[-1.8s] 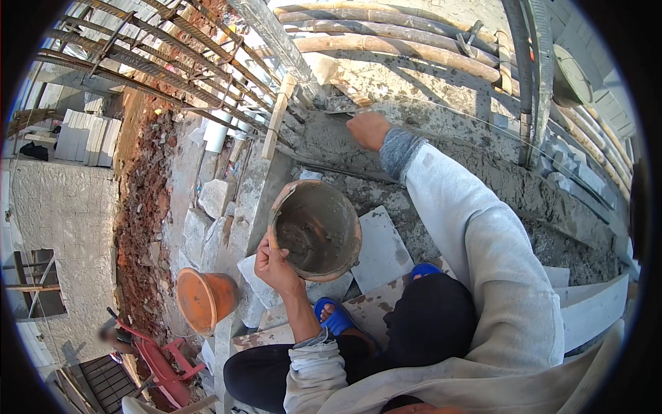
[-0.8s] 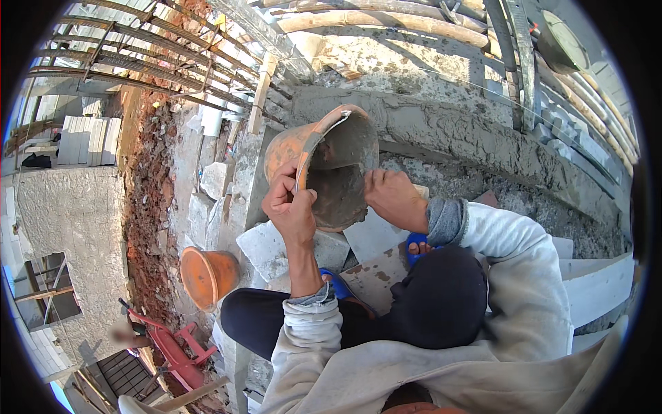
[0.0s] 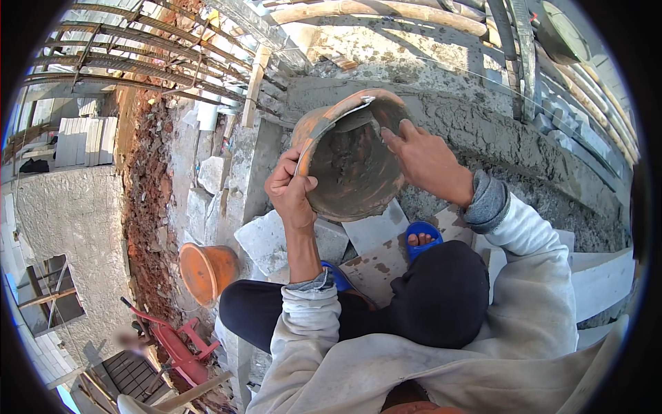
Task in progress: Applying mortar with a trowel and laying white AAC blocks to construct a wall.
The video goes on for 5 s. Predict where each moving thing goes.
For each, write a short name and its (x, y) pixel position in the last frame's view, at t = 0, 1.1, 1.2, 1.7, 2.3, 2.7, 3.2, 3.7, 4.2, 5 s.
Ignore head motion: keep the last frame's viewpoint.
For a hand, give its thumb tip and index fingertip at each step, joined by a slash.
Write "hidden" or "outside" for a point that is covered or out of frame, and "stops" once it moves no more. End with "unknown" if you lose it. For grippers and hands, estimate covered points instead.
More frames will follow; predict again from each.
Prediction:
mortar-coated orange bucket: (350, 153) (353, 154) (353, 155) (311, 152) (297, 148) (300, 148) (301, 148) (318, 169) (303, 238) (345, 269)
trowel with wooden handle: (364, 122) (369, 182) (367, 182) (383, 149) (361, 117) (433, 131) (505, 152) (450, 94) (383, 136) (521, 141)
left hand: (305, 181)/(300, 180) (331, 186)/(324, 184) (324, 192)/(318, 188) (281, 183)/(280, 179) (261, 185)/(257, 167) (257, 186)/(248, 163) (257, 188)/(253, 169) (268, 207)/(267, 206) (262, 277)/(257, 271) (285, 322)/(284, 306)
right hand: (398, 164)/(391, 143) (398, 200)/(390, 185) (398, 205)/(390, 200) (439, 169)/(413, 173) (364, 141)/(365, 151) (432, 152)/(428, 161) (503, 173)/(496, 179) (450, 114)/(451, 115) (398, 163)/(404, 161) (536, 187)/(543, 184)

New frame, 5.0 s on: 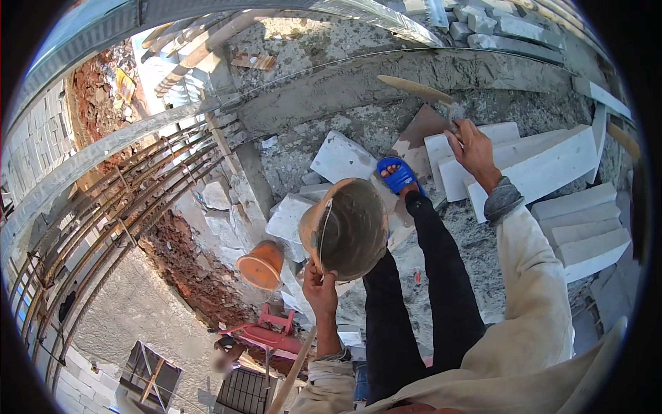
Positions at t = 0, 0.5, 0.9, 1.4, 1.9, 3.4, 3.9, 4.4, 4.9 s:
mortar-coated orange bucket: (344, 230) (293, 254) (283, 289) (275, 268) (404, 327) (457, 347) (475, 349) stops
trowel with wooden handle: (429, 93) (360, 204) (314, 283) (465, 97) (456, 306) (308, 338) (384, 339) (493, 287) (480, 261)
left hand: (330, 271)/(326, 264) (284, 288)/(281, 287) (259, 307)/(257, 308) (263, 298)/(254, 285) (327, 292)/(317, 291) (447, 339)/(450, 330) (392, 245)/(386, 243) (353, 250)/(350, 241) (301, 237)/(299, 228)
right hand: (449, 128)/(457, 119) (404, 233)/(406, 215) (351, 285)/(348, 291) (486, 159)/(487, 133) (441, 321)/(447, 314) (297, 345)/(293, 341) (360, 347)/(361, 345) (468, 303)/(472, 304) (456, 266)/(455, 269)

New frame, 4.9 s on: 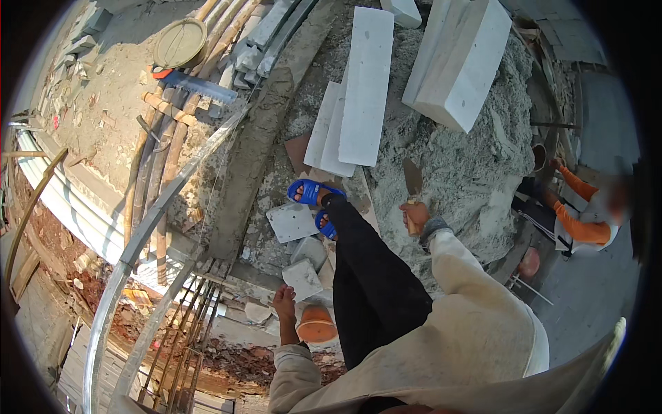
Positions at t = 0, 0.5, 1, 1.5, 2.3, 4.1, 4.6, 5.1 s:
trowel with wooden handle: (413, 181) (368, 96) (356, 88) (411, 84) (392, 73) (186, 36) (179, 40) (177, 46)
white AAC block: (366, 87) (366, 87) (366, 87) (366, 87) (355, 102) hidden hidden hidden
left hand: (291, 286)/(289, 283) (314, 219)/(312, 219) (333, 184)/(331, 183) (325, 181)/(326, 182) (327, 181)/(334, 179) unknown
right hand: (400, 204)/(404, 206) (375, 130)/(381, 125) (386, 99)/(386, 95) (401, 118)/(406, 112) (377, 96)/(380, 97) (196, 36)/(200, 32) (194, 39)/(199, 41) (200, 46)/(201, 51)

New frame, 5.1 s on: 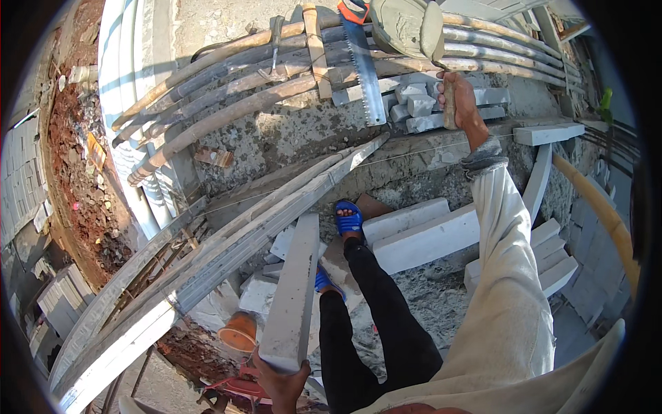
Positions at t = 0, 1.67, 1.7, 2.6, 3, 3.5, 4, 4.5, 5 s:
trowel with wooden handle: (433, 41) (269, 325) (268, 325) (286, 291) (281, 283) (278, 300) (267, 356) (290, 267) (294, 254)
white AAC block: hidden (261, 328) (261, 327) (275, 317) (268, 329) (259, 333) (252, 335) (260, 324) (265, 317)
right hand: (448, 76)/(440, 78) (300, 309)/(289, 306) (299, 308)/(288, 305) (311, 274)/(301, 273) (314, 274)/(309, 269) (312, 295)/(319, 297) (303, 343)/(311, 342) (317, 262)/(322, 264) (316, 251)/(322, 248)

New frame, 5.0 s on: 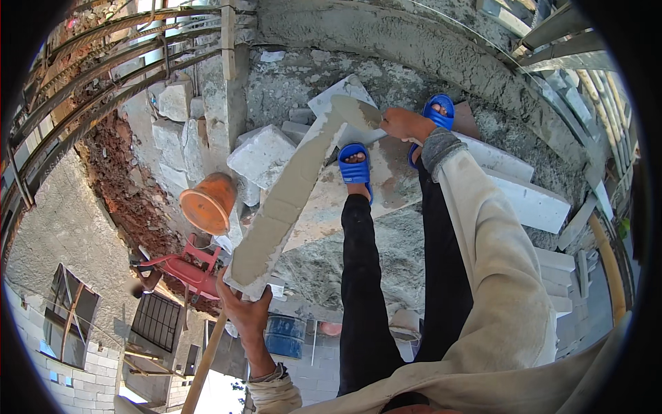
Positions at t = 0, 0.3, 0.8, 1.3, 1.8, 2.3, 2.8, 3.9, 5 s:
trowel with wooden handle: (359, 115) (396, 116) (377, 111) (363, 117) (357, 152) (371, 174) (380, 189) (519, 222) hidden
white AAC block: (289, 195) (303, 182) (283, 191) (291, 191) (286, 187) (285, 181) (313, 167) (359, 227) (397, 65)
left hand: (266, 288)/(229, 266) (274, 281)/(237, 257) (261, 290)/(222, 266) (279, 282)/(229, 257) (273, 275)/(218, 248) (269, 271)/(215, 238) (275, 252)/(220, 216) (311, 337)/(229, 299) (439, 206)/(432, 199)
right hand: (382, 128)/(388, 129) (419, 128)/(422, 133) (393, 132)/(401, 134) (385, 172)/(386, 147) (374, 201)/(376, 173) (395, 173)/(390, 194) (374, 244)/(384, 216) (413, 203)/(391, 197) (425, 127)/(448, 63)

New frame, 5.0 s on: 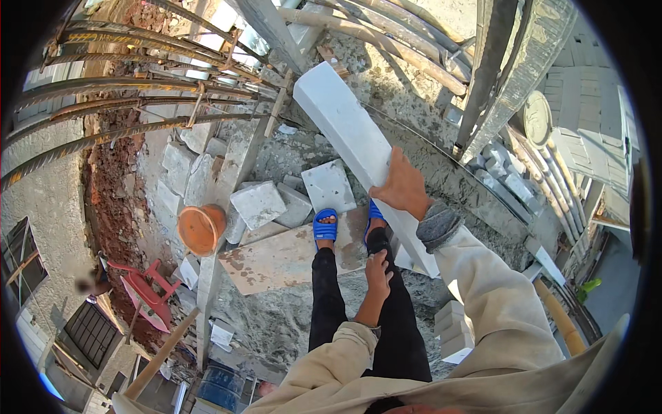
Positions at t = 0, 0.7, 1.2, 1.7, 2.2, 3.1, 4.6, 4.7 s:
white AAC block: (364, 155) (360, 136) (349, 113) (352, 108) (349, 106) (369, 118) (392, 135) (391, 135)
left hand: (382, 252)/(378, 252) (361, 133)/(362, 130) (358, 111)/(359, 111) (357, 102)/(362, 103) (355, 101)/(359, 102) (351, 99)/(344, 101) (367, 114)/(356, 95) (375, 124)/(372, 103)
right hand: (372, 189)/(392, 156) (371, 155)/(364, 113) (366, 135)/(356, 95) (369, 129)/(358, 89) (368, 127)/(356, 87) (415, 172)/(417, 164) (425, 172)/(447, 157) (424, 172)/(446, 156)

